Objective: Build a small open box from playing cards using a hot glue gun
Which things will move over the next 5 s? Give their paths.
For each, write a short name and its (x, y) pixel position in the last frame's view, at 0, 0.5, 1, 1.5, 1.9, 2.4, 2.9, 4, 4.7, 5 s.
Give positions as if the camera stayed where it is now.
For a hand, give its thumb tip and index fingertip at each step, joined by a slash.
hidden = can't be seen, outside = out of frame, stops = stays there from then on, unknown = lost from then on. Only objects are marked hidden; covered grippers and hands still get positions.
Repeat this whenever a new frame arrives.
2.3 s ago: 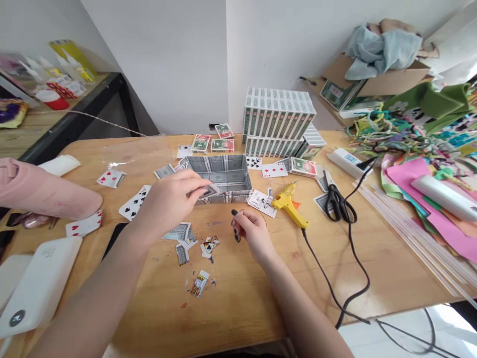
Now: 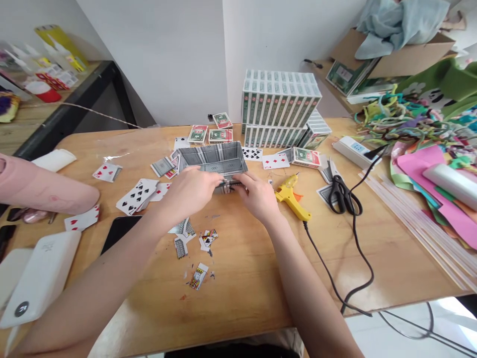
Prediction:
left hand: (217, 180)/(222, 185) (218, 179)/(224, 181) (204, 184)/(212, 189) (206, 185)/(215, 186) (208, 185)/(213, 191) (212, 184)/(214, 191) (216, 183)/(218, 189) (216, 182)/(214, 187) (183, 185)/(192, 182) unknown
right hand: (237, 186)/(231, 181) (236, 184)/(232, 181) (234, 185)/(231, 182) (236, 181)/(230, 181) (236, 182)/(230, 182) (236, 180)/(230, 182) (236, 180)/(230, 183) (258, 200)/(252, 199) (230, 219)/(228, 223) (227, 214)/(223, 209)

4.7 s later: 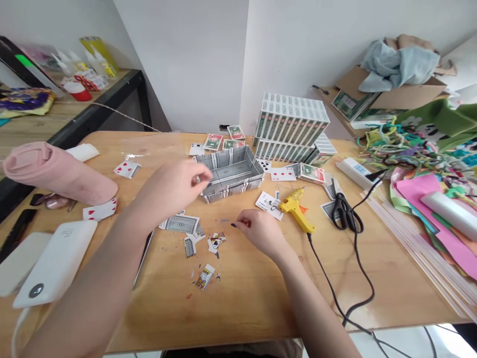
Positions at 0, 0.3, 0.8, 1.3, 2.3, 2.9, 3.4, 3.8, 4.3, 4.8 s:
joker playing card: (269, 205) (269, 205) (246, 205) (235, 208) (233, 210) (232, 212) (226, 212) (232, 210) (231, 212) (231, 217)
right hand: (239, 223)/(237, 227) (237, 218)/(233, 213) (236, 220)/(236, 206) (238, 221)/(243, 211) (237, 211)/(234, 212) (237, 220)/(238, 215) (235, 215)/(230, 212) (239, 213)/(237, 209) (237, 214)/(235, 211) (233, 218)/(231, 219)

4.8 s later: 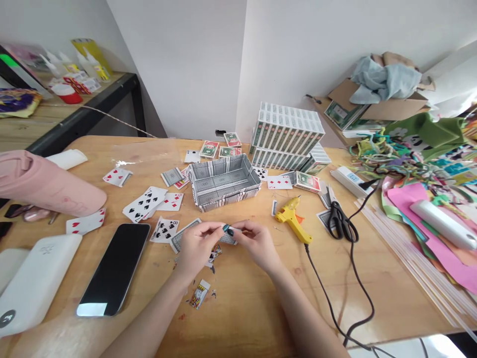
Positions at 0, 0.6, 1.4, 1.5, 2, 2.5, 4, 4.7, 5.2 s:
joker playing card: (229, 235) (229, 231) (222, 235) (221, 235) (223, 235) (230, 230) (207, 194) (210, 197) (206, 194)
left hand: (224, 228)/(225, 228) (228, 225)/(225, 223) (219, 223)/(216, 235) (218, 223)/(214, 236) (218, 225)/(218, 232) (227, 230)/(224, 251) (204, 192)/(207, 196) (210, 198)/(212, 200) (206, 194)/(207, 195)

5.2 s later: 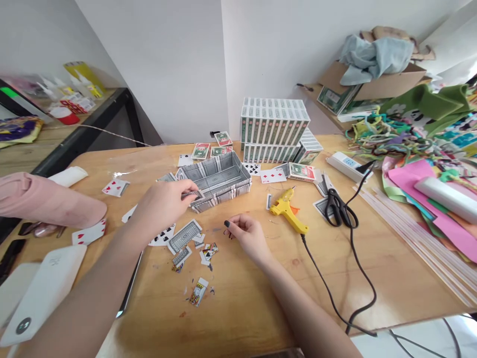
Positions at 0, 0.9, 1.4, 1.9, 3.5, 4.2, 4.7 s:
open box made of playing cards: (215, 180) (215, 180) (215, 180) (215, 180) (214, 182) (220, 190) (220, 177)
joker playing card: (195, 195) (189, 198) (191, 198) (201, 201) hidden (207, 212) (207, 196)
left hand: (194, 195)/(196, 196) (188, 197)/(192, 196) (191, 197)/(194, 196) (201, 199)/(206, 202) (203, 208)/(208, 210) (203, 216)/(207, 216) (204, 196)/(208, 197)
right hand: (226, 223)/(228, 228) (225, 223)/(228, 228) (225, 223)/(227, 228) (224, 221)/(227, 228) (221, 235)/(219, 240) (234, 229)/(231, 232) (214, 190)/(207, 195)

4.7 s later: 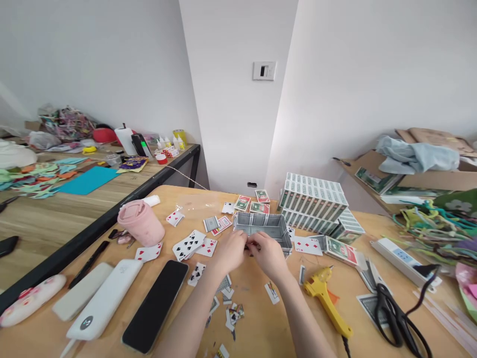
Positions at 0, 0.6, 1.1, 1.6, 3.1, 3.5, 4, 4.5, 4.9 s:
open box made of playing cards: (262, 234) (261, 232) (262, 231) (262, 230) (261, 220) stops
joker playing card: (247, 248) (245, 245) (245, 245) (245, 242) (241, 234) (250, 234) (253, 236) stops
left hand: (245, 248)/(248, 249) (238, 244)/(243, 252) (241, 244)/(248, 249) (239, 243)/(245, 248) (233, 235)/(228, 239) (248, 232)/(251, 229) (248, 230)/(250, 233) (248, 228)/(250, 235) (248, 228)/(249, 237)
right hand: (254, 244)/(247, 247) (254, 246)/(250, 251) (256, 248)/(252, 253) (255, 247)/(249, 249) (252, 235)/(250, 226) (251, 235)/(253, 234) (251, 238)/(254, 237) (250, 239)/(254, 240) (249, 238)/(256, 241)

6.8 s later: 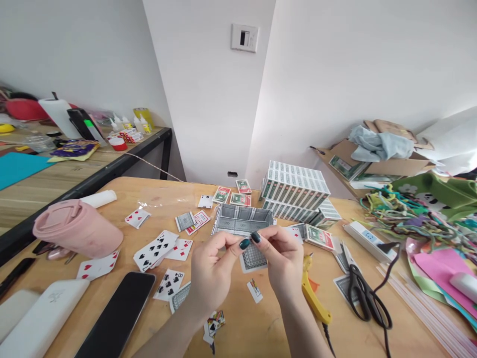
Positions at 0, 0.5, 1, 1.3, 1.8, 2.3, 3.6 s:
joker playing card: (253, 256) (252, 255) (239, 242) (237, 241) (237, 241) (233, 246) (233, 243)
left hand: (243, 239)/(244, 253) (242, 239)/(242, 254) (232, 231)/(233, 241) (227, 229)/(229, 241) (226, 230)/(228, 242) stops
right hand: (254, 236)/(255, 243) (255, 238)/(257, 242) (244, 235)/(244, 245) (242, 235)/(248, 252) (234, 254)/(235, 244) (238, 260)/(229, 258) (228, 249)/(237, 255)

